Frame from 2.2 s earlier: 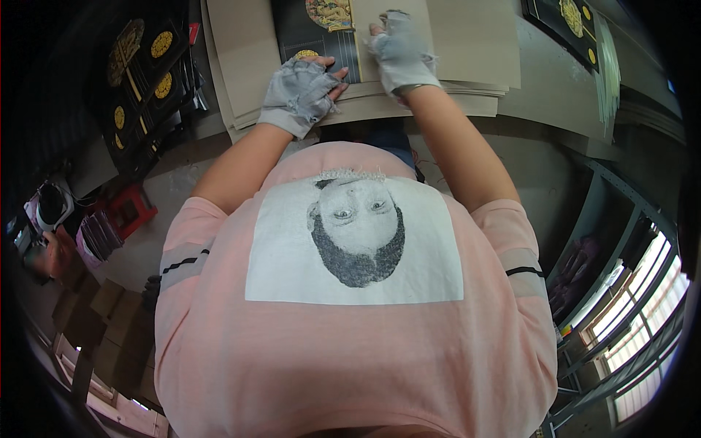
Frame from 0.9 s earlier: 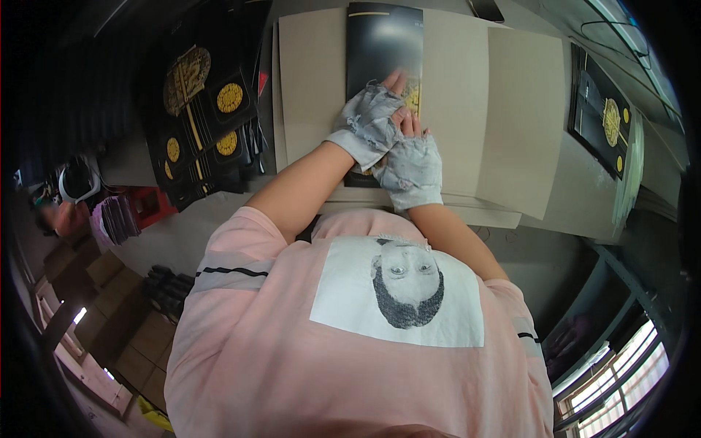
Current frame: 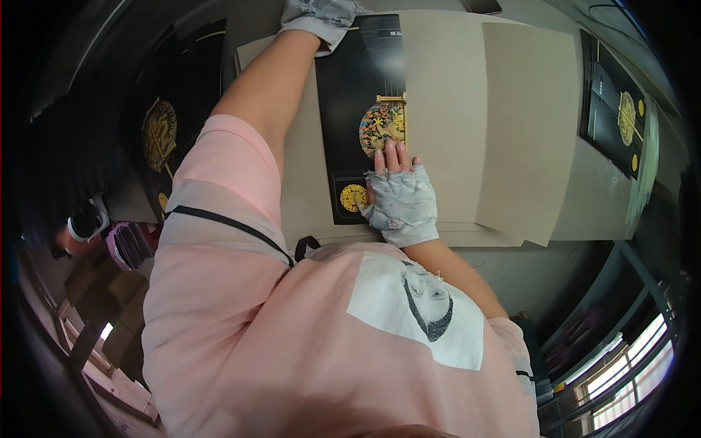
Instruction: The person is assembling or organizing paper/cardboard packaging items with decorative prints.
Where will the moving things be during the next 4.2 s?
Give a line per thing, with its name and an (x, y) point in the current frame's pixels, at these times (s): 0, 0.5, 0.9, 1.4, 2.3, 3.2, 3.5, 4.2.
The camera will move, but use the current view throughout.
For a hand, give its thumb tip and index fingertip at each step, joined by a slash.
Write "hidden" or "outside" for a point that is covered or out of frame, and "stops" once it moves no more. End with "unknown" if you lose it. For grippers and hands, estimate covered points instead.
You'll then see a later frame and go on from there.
black and gold printed cardboard sheet: (406, 123) (411, 116) (411, 114) (407, 121) (407, 120) (412, 145) (416, 143) (409, 135)
left hand: (361, 5)/outside (349, 131)/(326, 92) (346, 94)/(324, 60) (336, 4)/outside (351, 193)/(331, 160) (381, 209)/(381, 176) stops
right hand: (373, 186)/(379, 151) (375, 183)/(381, 146) (375, 184)/(381, 146) (373, 184)/(379, 148) (376, 209)/(384, 172) (559, 231)/(550, 184) (421, 218)/(457, 170) (406, 210)/(398, 179)

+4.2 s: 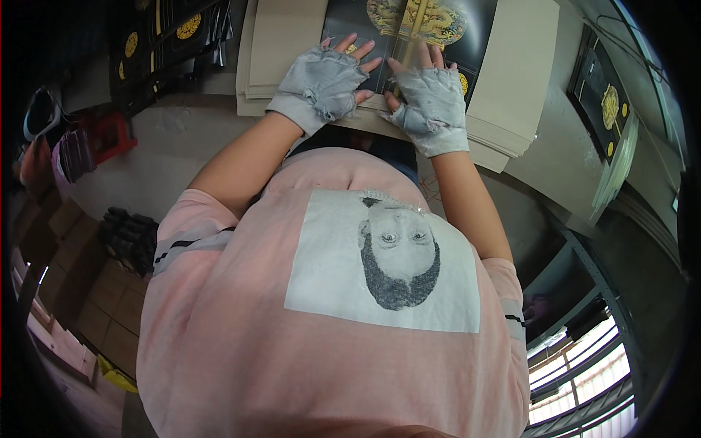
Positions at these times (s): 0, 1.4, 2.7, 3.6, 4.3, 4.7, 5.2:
black and gold printed cardboard sheet: (414, 22) (415, 22) (415, 10) (416, 6) (418, 6) (417, 6) (420, 11)
left hand: (366, 93)/(375, 60) (363, 101)/(380, 74) (362, 119)/(382, 99) (364, 123)/(380, 113) (361, 123)/(379, 102) (359, 115)/(377, 94) (376, 106)/(395, 86)
right hand: (391, 95)/(391, 60) (397, 97)/(393, 74) (433, 38)/(443, 6) outside outside (435, 60)/(448, 31) (470, 86)/(486, 83)

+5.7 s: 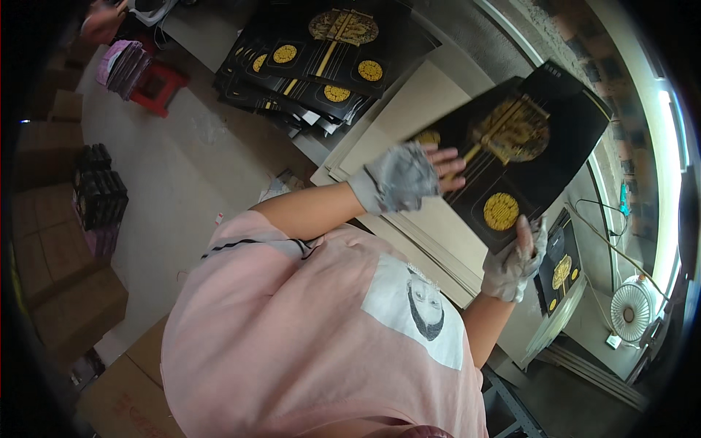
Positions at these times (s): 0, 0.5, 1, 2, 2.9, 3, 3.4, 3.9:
black and gold printed cardboard sheet: (509, 137) (345, 37) (329, 33) stops
black and gold printed cardboard sheet: (422, 109) (422, 109) (468, 179) (478, 195) (477, 179) (475, 180) (470, 189) (466, 187)
left hand: (429, 189)/(455, 179) (312, 91)/(328, 73) (371, 144)/(384, 122) (412, 151)/(416, 116) (426, 160)/(431, 127) (414, 151)/(425, 113) (450, 174)/(467, 153) (448, 175)/(459, 150)
right hand: (522, 219)/(523, 197) (461, 221)/(478, 217) (489, 257)/(504, 270) (467, 233)/(480, 230) (464, 170)/(458, 169) (466, 171)/(461, 169) (469, 186)/(464, 187) (437, 191)/(447, 188)

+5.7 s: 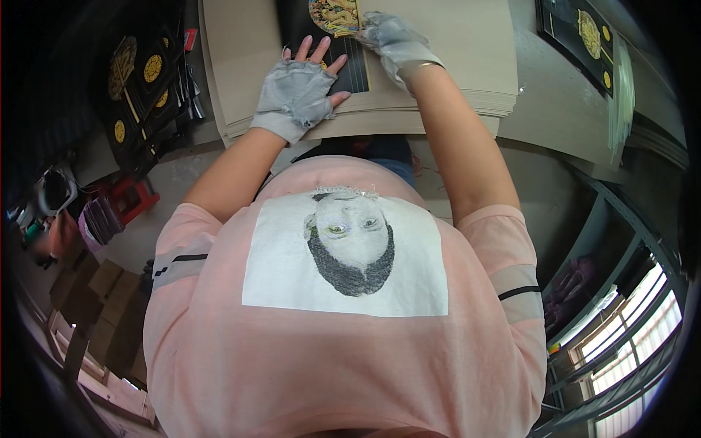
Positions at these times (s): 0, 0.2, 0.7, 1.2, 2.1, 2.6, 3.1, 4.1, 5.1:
black and gold printed cardboard sheet: (367, 22) (368, 22) (364, 18) (364, 8) (359, 10) (361, 12) (365, 5) (346, 22) (352, 26)
right hand: (355, 32)/(358, 22) (358, 34)/(359, 24) (344, 52)/(364, 19) (346, 57)/(370, 22) (345, 74)/(370, 40) (346, 66)/(372, 32) (348, 56)/(373, 24) (476, 65)/(496, 68) (490, 62)/(507, 64)

